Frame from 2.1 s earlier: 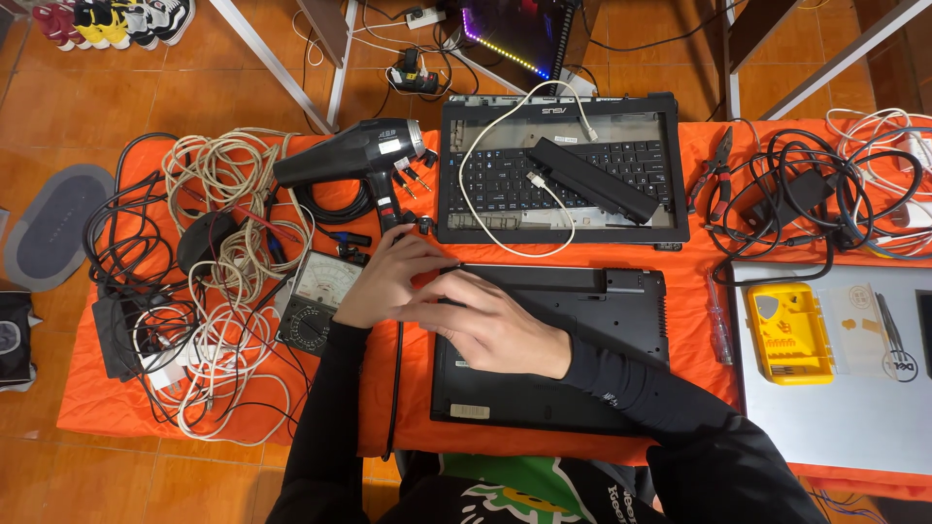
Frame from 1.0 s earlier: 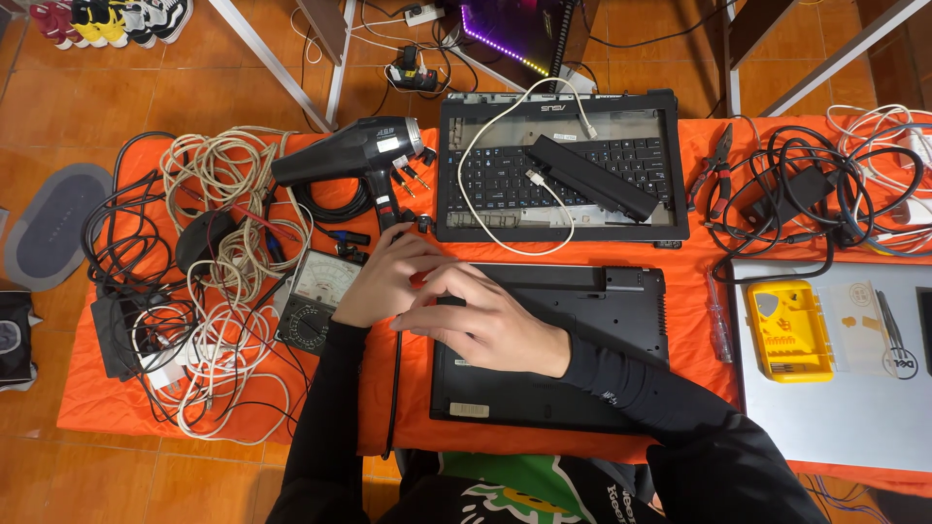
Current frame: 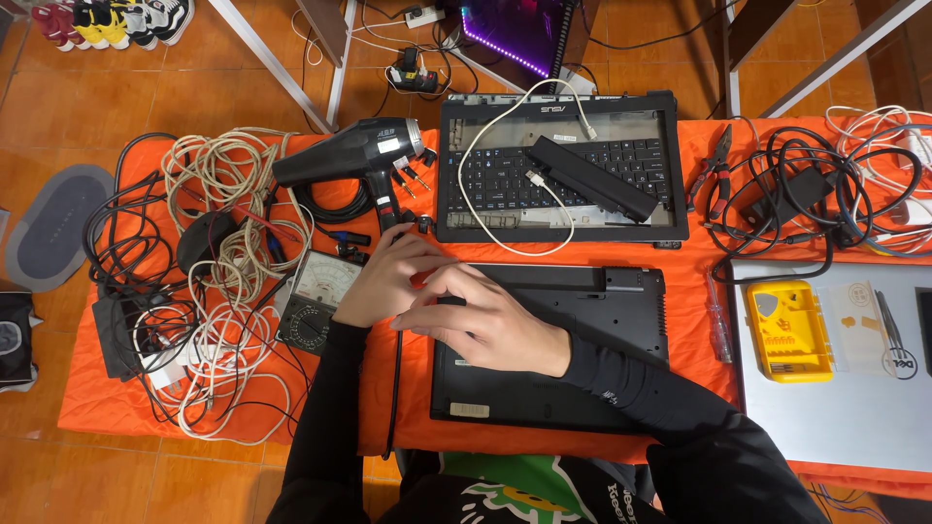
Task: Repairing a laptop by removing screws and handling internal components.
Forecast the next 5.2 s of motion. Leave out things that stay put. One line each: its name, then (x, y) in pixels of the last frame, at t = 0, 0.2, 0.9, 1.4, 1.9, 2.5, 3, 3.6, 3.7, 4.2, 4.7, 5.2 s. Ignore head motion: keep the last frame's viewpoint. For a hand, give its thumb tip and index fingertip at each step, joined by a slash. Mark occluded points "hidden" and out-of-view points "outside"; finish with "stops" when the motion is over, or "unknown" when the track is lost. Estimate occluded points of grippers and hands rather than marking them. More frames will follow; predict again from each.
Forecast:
right hand: (423, 338)/(403, 326) (426, 333)/(405, 325) (421, 340)/(405, 325) (444, 322)/(405, 315) (426, 332)/(403, 321) (430, 322)/(402, 313) (432, 319)/(409, 307) (439, 316)/(405, 305) (439, 313)/(405, 300) (427, 326)/(402, 311) (423, 336)/(403, 319) (423, 335)/(405, 319)

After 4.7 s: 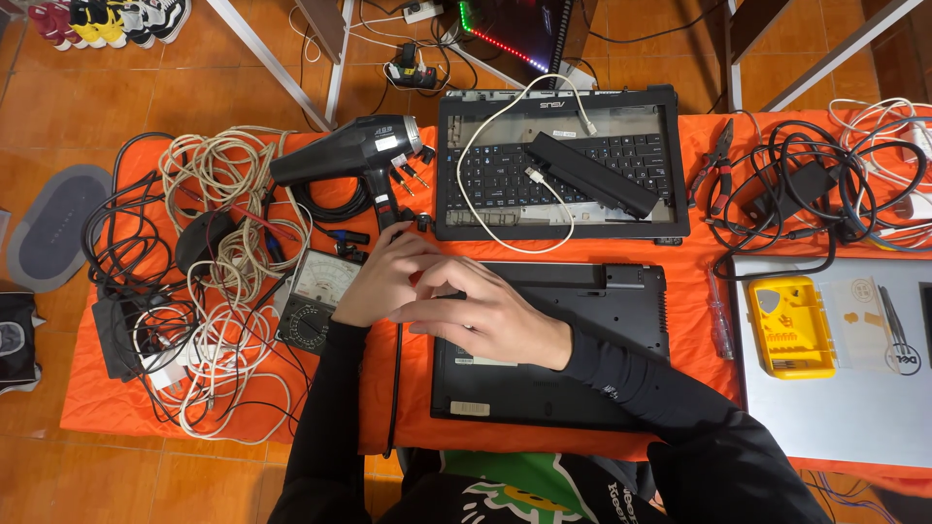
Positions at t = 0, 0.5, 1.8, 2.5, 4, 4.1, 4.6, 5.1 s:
right hand: (422, 336)/(401, 318) (421, 335)/(403, 318) (429, 323)/(405, 311) (426, 327)/(407, 316) (423, 335)/(403, 316) (422, 334)/(403, 317) (425, 331)/(411, 310) (435, 324)/(417, 309)

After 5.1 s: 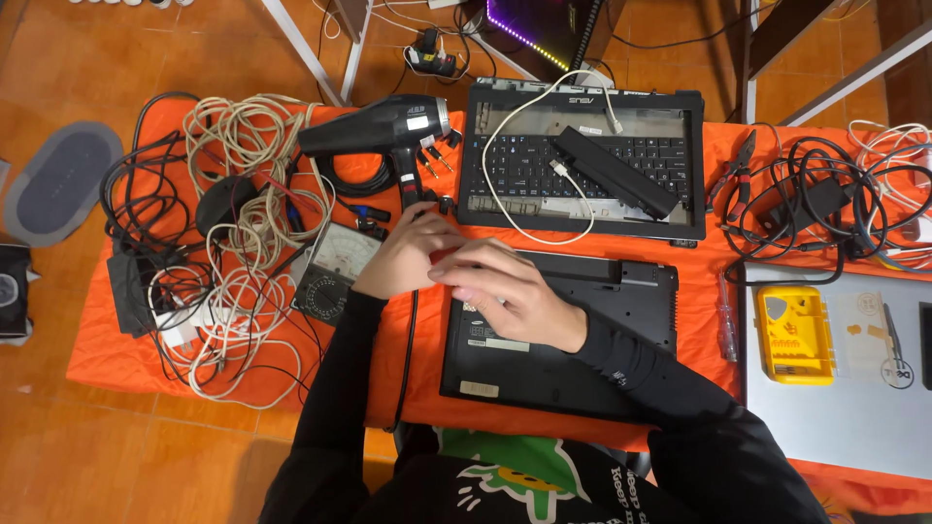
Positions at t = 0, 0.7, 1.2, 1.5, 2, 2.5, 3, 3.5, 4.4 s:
right hand: (456, 296)/(440, 279) (462, 293)/(433, 264) (468, 322)/(444, 298) (476, 300)/(448, 275) (479, 302)/(444, 282) (470, 301)/(445, 280) (470, 302)/(444, 278) (472, 295)/(445, 279) (473, 295)/(445, 286)

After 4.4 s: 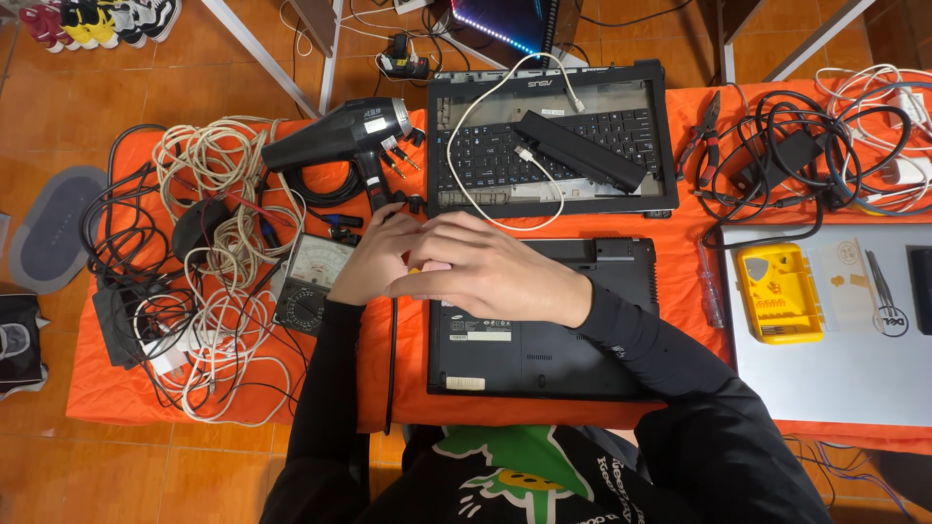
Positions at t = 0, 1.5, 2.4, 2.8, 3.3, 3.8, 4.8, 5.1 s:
right hand: (430, 292)/(399, 286) (431, 295)/(398, 278) (421, 306)/(397, 285) (424, 303)/(398, 279) (430, 295)/(402, 278) (433, 292)/(393, 274) (430, 292)/(390, 279) (420, 309)/(390, 284)

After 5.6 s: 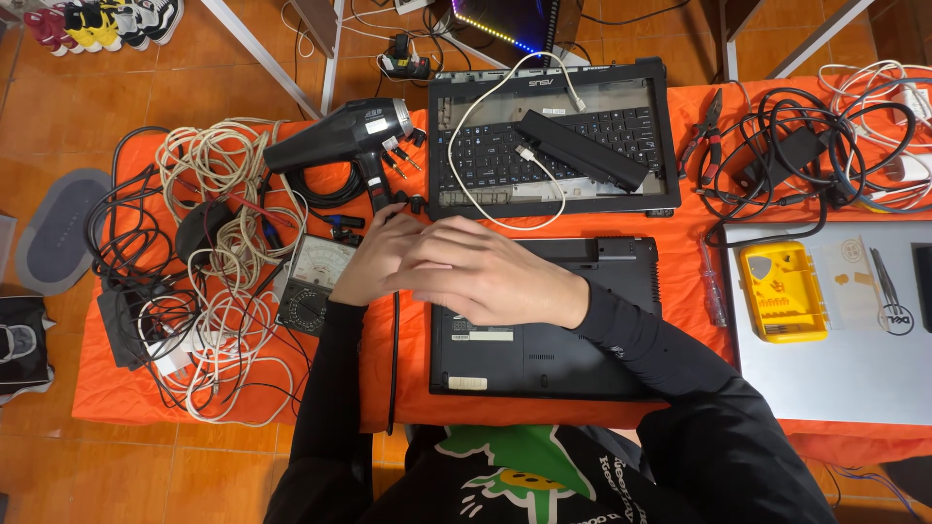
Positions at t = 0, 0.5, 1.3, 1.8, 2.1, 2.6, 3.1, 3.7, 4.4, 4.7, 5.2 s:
right hand: (424, 302)/(394, 282) (430, 292)/(392, 273) (434, 285)/(391, 271) (428, 289)/(389, 275) (421, 300)/(393, 283) (425, 295)/(391, 283) stops

